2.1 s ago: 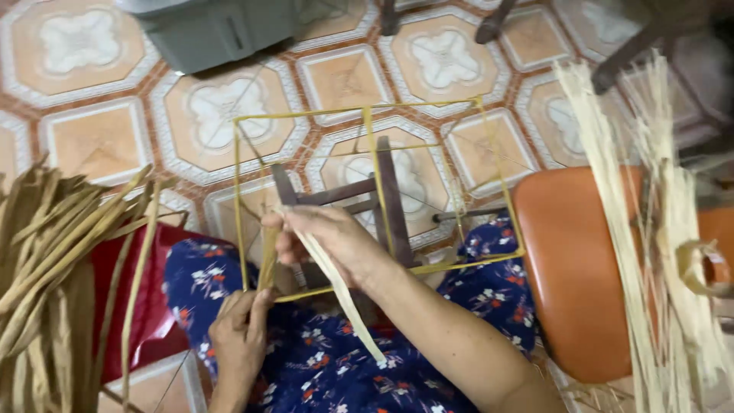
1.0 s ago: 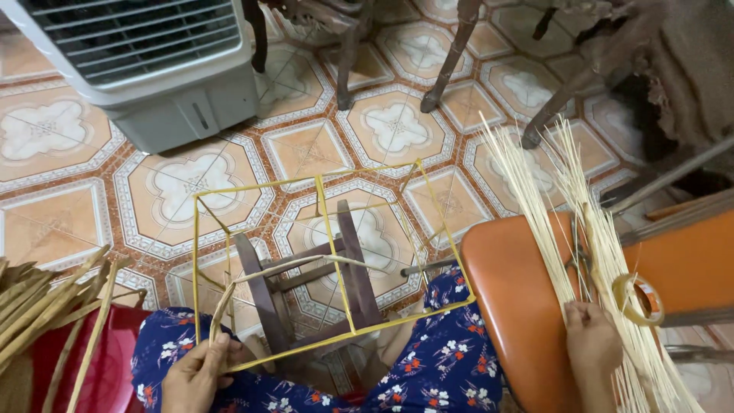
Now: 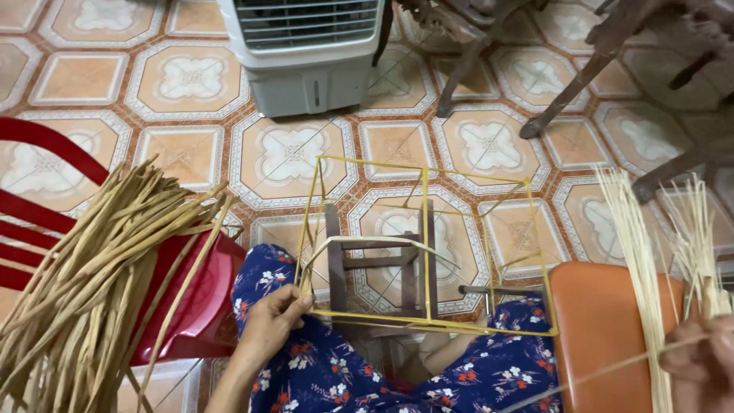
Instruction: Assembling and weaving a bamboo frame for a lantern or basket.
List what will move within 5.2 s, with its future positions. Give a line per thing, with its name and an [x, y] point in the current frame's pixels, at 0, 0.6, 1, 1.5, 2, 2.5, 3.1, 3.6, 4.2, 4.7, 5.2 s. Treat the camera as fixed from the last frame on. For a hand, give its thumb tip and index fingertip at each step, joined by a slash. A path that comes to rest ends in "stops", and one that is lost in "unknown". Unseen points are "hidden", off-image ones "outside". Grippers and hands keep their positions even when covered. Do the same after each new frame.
yellow wire frame: [424, 247] [422, 243] [417, 234] [418, 235] [418, 232] [417, 233] [420, 240] stops
flat dried fiber strip: [358, 239] [346, 236] [342, 232] [333, 232] [317, 248] [327, 281] [315, 275] [315, 293] [353, 324] [333, 263] [347, 325]
thin bamboo stick: hidden [437, 195] [421, 196] [385, 206] [315, 275] [328, 267] [346, 234] [330, 255] [280, 249] [299, 239] [301, 273]
left hand: [307, 297]/[306, 309] [302, 292]/[300, 301] [302, 290]/[301, 296] [303, 289]/[303, 296] [300, 289]/[301, 288] [296, 293]/[295, 252] [295, 299]/[314, 286] [303, 299]/[312, 304] [309, 309]/[308, 301] [316, 292]/[310, 301] [311, 290]/[301, 288]

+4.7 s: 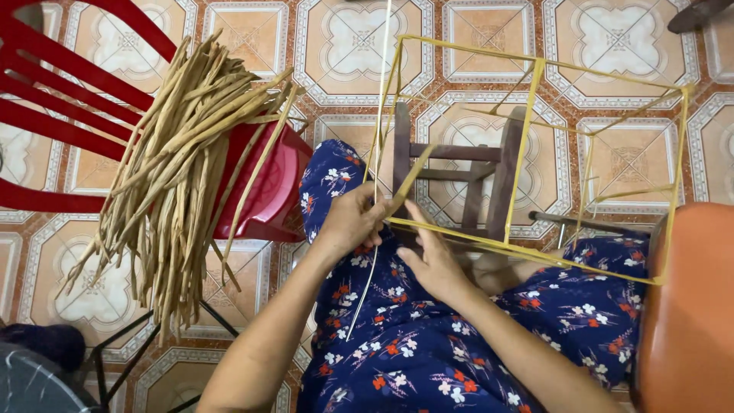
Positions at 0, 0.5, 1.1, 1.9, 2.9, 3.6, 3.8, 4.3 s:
yellow wire frame: [523, 155] [534, 155] [517, 159] [503, 161] [500, 161] [499, 158] [492, 154] [496, 147]
flat dried fiber strip: [413, 174] [419, 242] [468, 90] [436, 197] [435, 196] [439, 192] [437, 189] [433, 183]
thin bamboo stick: [380, 143] [380, 179] [341, 141] [368, 156] [367, 152] [364, 146] [367, 132] [373, 108]
left hand: [391, 203]/[383, 211] [389, 198]/[379, 195] [388, 210]/[382, 222] [381, 210]/[377, 222] [379, 209]/[373, 219] [377, 205]/[371, 215] [374, 206]/[370, 200] [361, 201]/[360, 191]
right hand: [400, 250]/[408, 209] [426, 246]/[416, 258] [599, 94]/[543, 89] outside outside [717, 369]/[733, 383] [709, 371]/[716, 369] outside

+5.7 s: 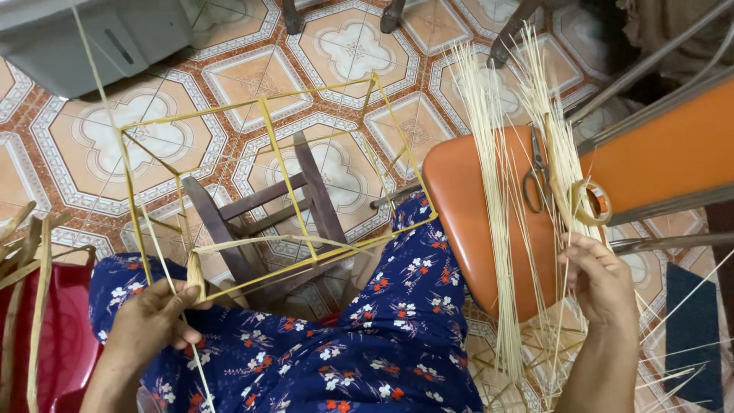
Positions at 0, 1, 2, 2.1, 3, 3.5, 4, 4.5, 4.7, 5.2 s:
flat dried fiber strip: [252, 241] [263, 236] [230, 245] [252, 260] [261, 264] [257, 279] [243, 278] [276, 272] [285, 263] [257, 303]
thin bamboo stick: [143, 212] [177, 251] [182, 253] [181, 250] [181, 252] [183, 255] [175, 257] [178, 250] [182, 248] [172, 241]
thin bamboo stick: [569, 247] [447, 196] [227, 198] [217, 206] [235, 212] [220, 233] [209, 217] [212, 203] [219, 204] [176, 233]
left hand: [191, 289]/[198, 293] [204, 283]/[208, 289] [198, 281]/[205, 281] [198, 282]/[205, 282] [198, 280]/[206, 280] [198, 281]/[204, 286] [198, 286]/[198, 286] [205, 288]/[209, 283] [206, 289]/[216, 284] [204, 280]/[211, 286]
right hand: [571, 251]/[565, 238] [447, 200]/[448, 192] [229, 209]/[230, 210] [222, 231]/[223, 231] [235, 210]/[235, 210] [228, 262]/[229, 261] [231, 275]/[230, 272] [232, 309]/[221, 270] [229, 298]/[217, 272] [260, 305]/[267, 313]

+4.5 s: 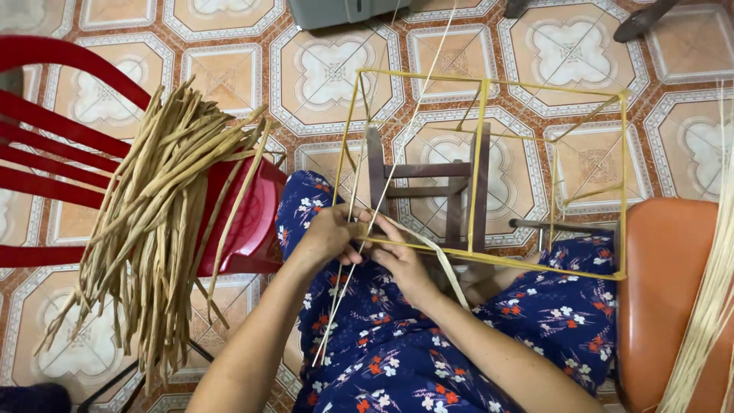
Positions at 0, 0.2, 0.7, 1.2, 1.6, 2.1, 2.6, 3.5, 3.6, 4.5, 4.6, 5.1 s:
yellow wire frame: [479, 170] [479, 168] [483, 164] [483, 166] [485, 168] [486, 164] [465, 167] [458, 162] [456, 161] [463, 163] [463, 165] [459, 160]
flat dried fiber strip: [424, 241] [432, 236] [396, 260] [372, 160] [387, 244] [430, 223] [439, 168] [393, 222] [395, 226] [396, 234] [401, 232] [400, 222]
thin bamboo stick: [356, 184] [357, 183] [358, 174] [356, 179] [360, 181] [361, 175] [351, 195] [349, 165] [349, 165] [352, 177] [353, 178] [353, 165]
thin bamboo stick: [399, 155] [403, 157] [364, 169] [365, 168] [371, 167] [382, 165] [363, 195] [364, 149] [364, 149] [372, 163] [373, 164] [373, 152]
bundle of thin bamboo sticks: [711, 287] [711, 287] [711, 287] [711, 287] [711, 287] [711, 287] [711, 287] [730, 311] [730, 307] [721, 294] [722, 296] [712, 285]
left hand: [363, 226]/[366, 222] [361, 226]/[369, 226] [369, 219]/[370, 226] [376, 224]/[368, 226] [377, 226]/[374, 241] [359, 216]/[356, 203] [373, 238]/[371, 238] [364, 222]/[362, 212] [364, 221]/[363, 214] [369, 225]/[364, 239] [367, 226]/[363, 241] [363, 224]/[362, 237]
right hand: [374, 254]/[376, 216] [372, 243]/[369, 215] [399, 263]/[399, 272] [423, 242]/[407, 240] [389, 258]/[390, 249] [431, 224]/[408, 224] [490, 162]/[464, 158] [692, 366]/[696, 366] [691, 373]/[695, 375] [712, 362]/[722, 361] [701, 349]/[715, 348] [699, 333]/[705, 327]

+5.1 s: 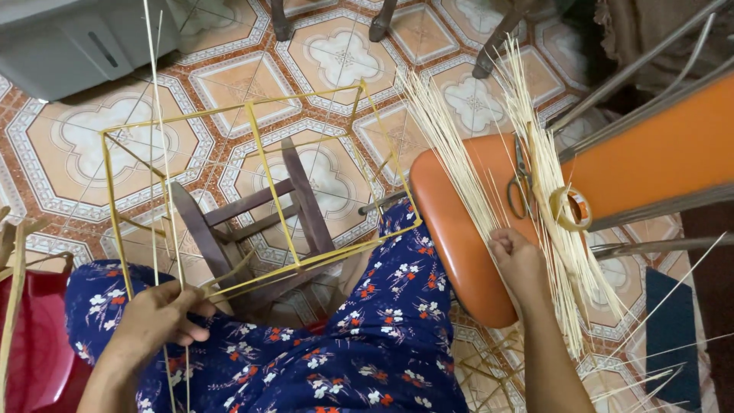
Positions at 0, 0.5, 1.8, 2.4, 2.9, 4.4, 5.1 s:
yellow wire frame: [268, 186] [269, 195] [281, 185] [282, 186] [282, 184] [284, 187] [276, 184]
flat dried fiber strip: [239, 266] [227, 270] [212, 240] [207, 254] [208, 260] [232, 285] [245, 247]
thin bamboo stick: [155, 235] [154, 255] [171, 258] [166, 256] [166, 250] [169, 251] [166, 263]
thin bamboo stick: [173, 212] [175, 225] [198, 226] [201, 223] [200, 222] [192, 222] [186, 241]
thin bamboo stick: hidden hidden [372, 95] [242, 186] [229, 200] [223, 214] [202, 267]
bundle of thin bamboo sticks: [476, 206] [470, 207] [450, 200] stops
left hand: [195, 288]/[203, 301] [196, 294]/[204, 304] [212, 285]/[217, 285] [211, 282]/[217, 281] [212, 283]/[215, 282] [212, 290]/[226, 280] [221, 285]/[215, 284]
right hand: [494, 241]/[496, 235] [466, 196]/[464, 191] [411, 54]/[405, 62] [242, 173]/[243, 176] [227, 189]/[230, 192] [232, 301]/[216, 264] [243, 252]/[227, 268]

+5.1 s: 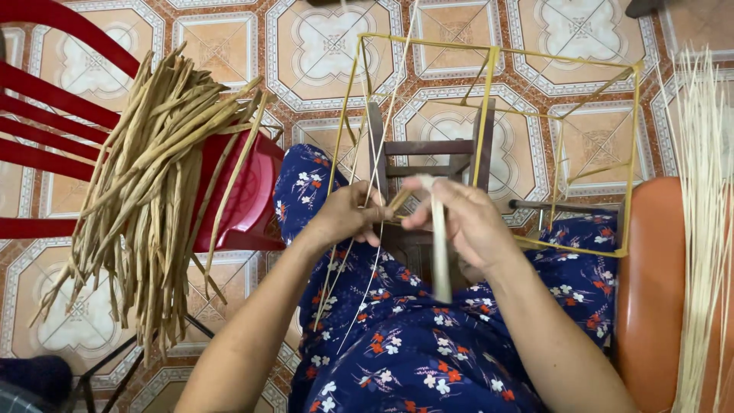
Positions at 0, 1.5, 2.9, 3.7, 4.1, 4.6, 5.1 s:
yellow wire frame: [482, 140] [486, 145] [460, 146] [474, 140] stops
flat dried fiber strip: [434, 189] [432, 174] [411, 147] [415, 142] [412, 133] [408, 137] [415, 143]
thin bamboo stick: [353, 172] [357, 176] [346, 151] [350, 159] [351, 160] [353, 158] [354, 153]
thin bamboo stick: [376, 161] [384, 165] [364, 146] [368, 153] [368, 154] [372, 146] [373, 142]
thin bamboo stick: [378, 189] [385, 195] [374, 162] [390, 160] [395, 156] [399, 146] [399, 147]
thin bamboo stick: hidden hidden [728, 237] [682, 114] [486, 101] [425, 137] [423, 143]
right hand: [432, 194]/[407, 201] [439, 172]/[418, 168] [709, 297]/[708, 295] outside [495, 89]/[497, 90] [429, 134]/[428, 134] [429, 156]/[427, 156]

